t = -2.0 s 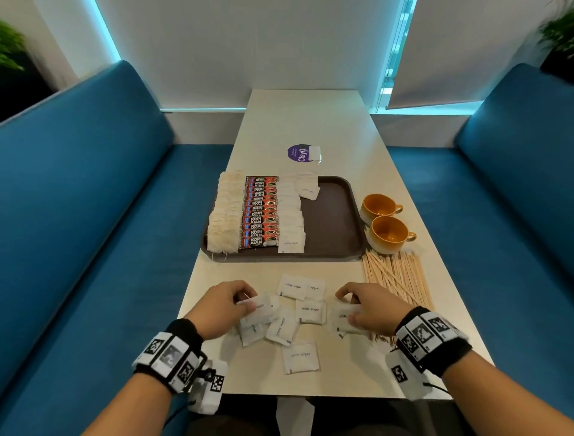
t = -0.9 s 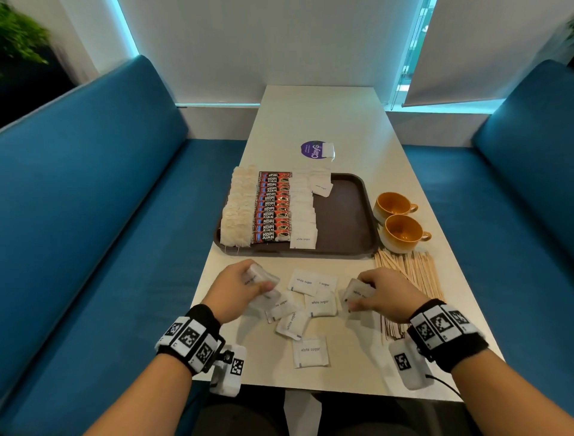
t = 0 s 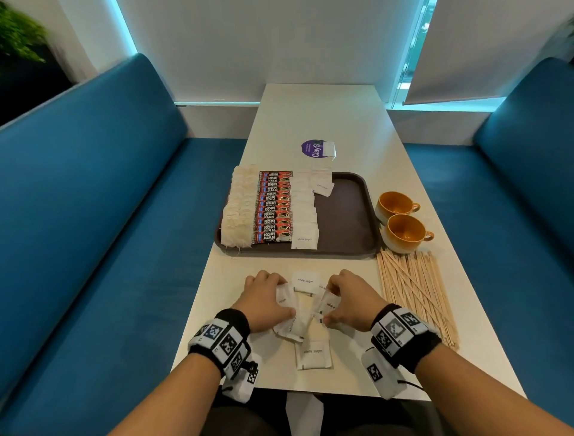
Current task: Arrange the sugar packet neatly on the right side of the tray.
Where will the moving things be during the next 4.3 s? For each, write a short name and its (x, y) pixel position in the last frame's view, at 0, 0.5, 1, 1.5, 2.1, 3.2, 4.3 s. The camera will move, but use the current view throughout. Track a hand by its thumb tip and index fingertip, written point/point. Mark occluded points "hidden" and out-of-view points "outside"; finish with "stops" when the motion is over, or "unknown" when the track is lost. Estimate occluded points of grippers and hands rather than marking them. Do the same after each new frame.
stack of white sugar packets: (284, 297) (281, 302) (296, 317) (288, 316) (267, 325) (256, 314) (269, 326)
small bunch of white sugar packets: (326, 305) (306, 279) (311, 273) (321, 283) (305, 281) hidden hidden
white sugar packet: (314, 354) (314, 354) (314, 354) (314, 354) (314, 354) (312, 354) (282, 312)
left hand: (293, 309)/(285, 279) (285, 316)/(276, 291) (299, 335)/(300, 305) (288, 334)/(294, 302) (269, 301)/(274, 297) (267, 316)/(265, 296) (266, 300)/(275, 299)
right hand: (321, 321)/(327, 295) (303, 294)/(309, 267) (305, 288)/(313, 268) (323, 301)/(325, 280) (298, 304)/(300, 285) (314, 367)/(314, 346) (290, 327)/(287, 302)

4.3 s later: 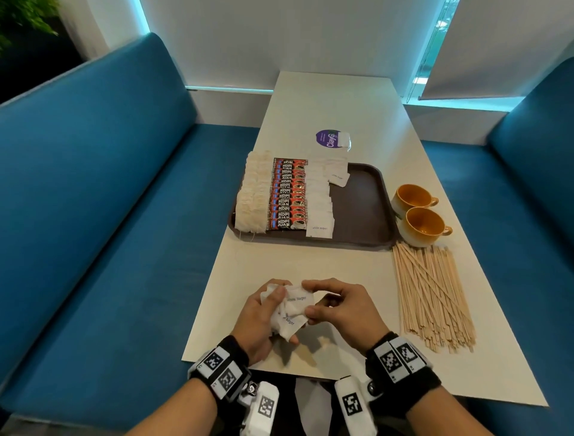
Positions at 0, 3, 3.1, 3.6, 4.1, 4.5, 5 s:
stack of white sugar packets: (286, 311) hidden (281, 294) (273, 290) (271, 291) (273, 294) (274, 296)
white sugar packet: hidden hidden hidden (301, 293) (305, 296) (311, 298) (312, 300)

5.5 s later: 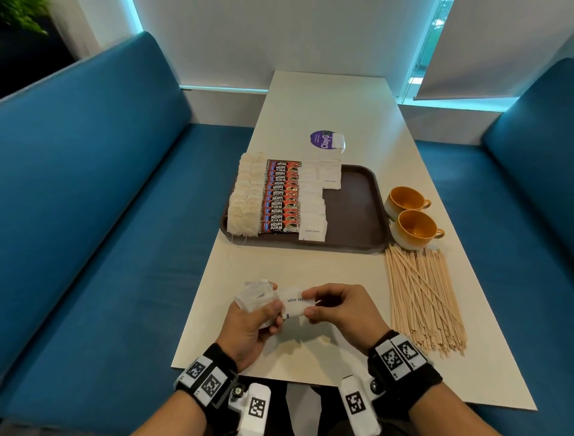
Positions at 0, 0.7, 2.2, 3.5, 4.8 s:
stack of white sugar packets: (257, 298) (267, 297) (266, 298) (263, 298) (271, 298)
white sugar packet: (296, 302) (333, 179) (334, 183) (334, 183) hidden
white sugar packet: hidden hidden (290, 305) (307, 289) (332, 186)
left hand: (286, 305)/(277, 289) (285, 310)/(282, 283) (289, 298)/(281, 286) (275, 298)/(276, 283) (280, 319)/(283, 287)
right hand: (308, 314)/(306, 298) (342, 188)/(342, 182) (298, 311)/(310, 307) (319, 298)/(316, 282) (338, 183)/(339, 179)

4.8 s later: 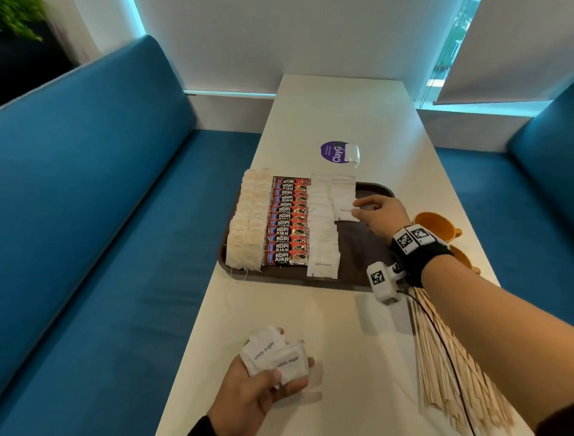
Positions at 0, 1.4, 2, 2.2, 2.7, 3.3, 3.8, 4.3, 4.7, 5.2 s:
stack of white sugar packets: (274, 356) (261, 355) (267, 357) (269, 357) (274, 356) (274, 355) (262, 356) (261, 361) (265, 363) (266, 358)
white sugar packet: (290, 362) (306, 365) (328, 324) (350, 243) (346, 217) (349, 221) stops
white sugar packet: hidden hidden hidden hidden hidden hidden (298, 390) (305, 404) (314, 397) (338, 333)
left hand: (284, 388)/(289, 340) (298, 389)/(281, 334) (292, 375)/(294, 357) (279, 358)/(285, 341) (287, 371)/(286, 337) (298, 376)/(286, 338) (296, 377)/(286, 344) (285, 367)/(288, 355) (303, 396)/(291, 357) (270, 361)/(281, 345)
right hand: (354, 209)/(355, 204) (324, 379)/(320, 353) (338, 334)/(338, 313) (359, 254)/(360, 242) (354, 219)/(352, 211) (360, 219)/(359, 213) (309, 387)/(311, 376) (312, 411)/(311, 374) (322, 402)/(321, 361) (346, 335)/(346, 316)

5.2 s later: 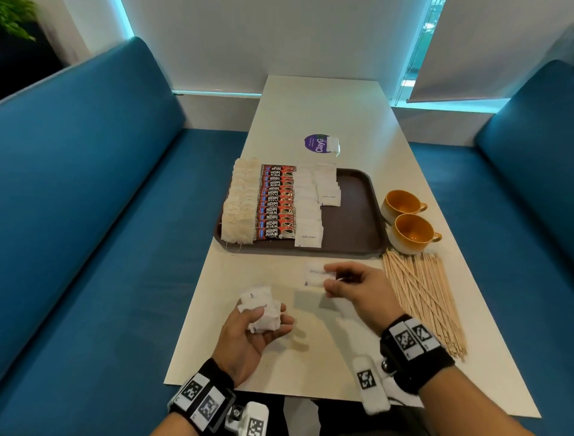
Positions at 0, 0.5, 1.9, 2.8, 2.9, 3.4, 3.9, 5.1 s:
stack of white sugar packets: (260, 308) (269, 310) (261, 314) (262, 318) (262, 318) (267, 314) (268, 312) (267, 323)
white sugar packet: (319, 275) (333, 198) (332, 205) (332, 205) (332, 205) hidden hidden hidden
white sugar packet: hidden hidden (286, 318) (304, 311) (313, 298) (335, 201) (331, 203) (334, 209)
left hand: (264, 308)/(273, 299) (280, 316)/(281, 295) (278, 310)/(276, 302) (283, 318)/(270, 298) (272, 320)/(269, 296) (279, 321)/(275, 301) (284, 321)/(275, 302) (272, 316)/(273, 304)
right hand: (328, 285)/(327, 270) (341, 206)/(339, 197) (295, 320)/(295, 314) (314, 328)/(312, 301) (323, 314)/(322, 291) (344, 208)/(345, 200) (335, 209)/(335, 203) (306, 319)/(307, 306)

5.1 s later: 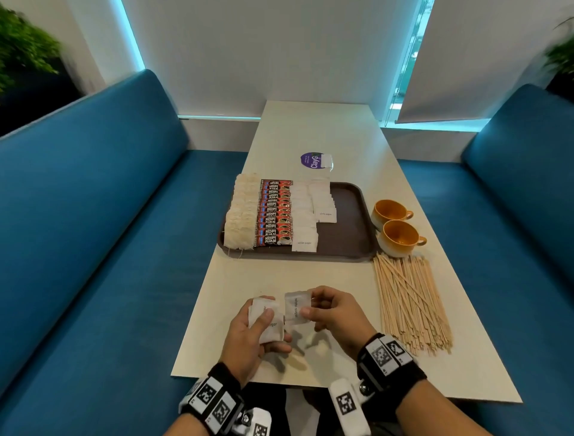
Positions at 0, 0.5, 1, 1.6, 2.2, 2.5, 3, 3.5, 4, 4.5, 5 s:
stack of white sugar packets: (266, 318) (263, 313) (262, 316) (261, 310) (268, 307) (268, 308) (270, 306) (263, 307) (268, 308) (259, 310) (257, 310)
white sugar packet: (298, 307) (295, 324) (284, 321) (307, 285) (327, 213) (326, 220) stops
white sugar packet: hidden hidden hidden hidden hidden hidden (275, 305) (286, 308) (290, 304) (291, 304) (291, 314)
left hand: (271, 310)/(272, 302) (285, 322)/(274, 305) (277, 311)/(275, 305) (265, 324)/(269, 302) (275, 314)/(272, 297) (277, 313)/(269, 298) (280, 313)/(273, 294) (283, 314)/(272, 297) (276, 315)/(273, 296) (286, 319)/(274, 299) (279, 312)/(271, 300)
right hand: (303, 314)/(303, 302) (302, 320)/(294, 315) (296, 324)/(293, 318) (317, 291)/(316, 278) (336, 218)/(334, 209) (331, 224)/(329, 216) (327, 222)/(327, 217) (296, 315)/(297, 307) (295, 309)/(295, 305) (303, 309)/(306, 302) (300, 325)/(297, 303)

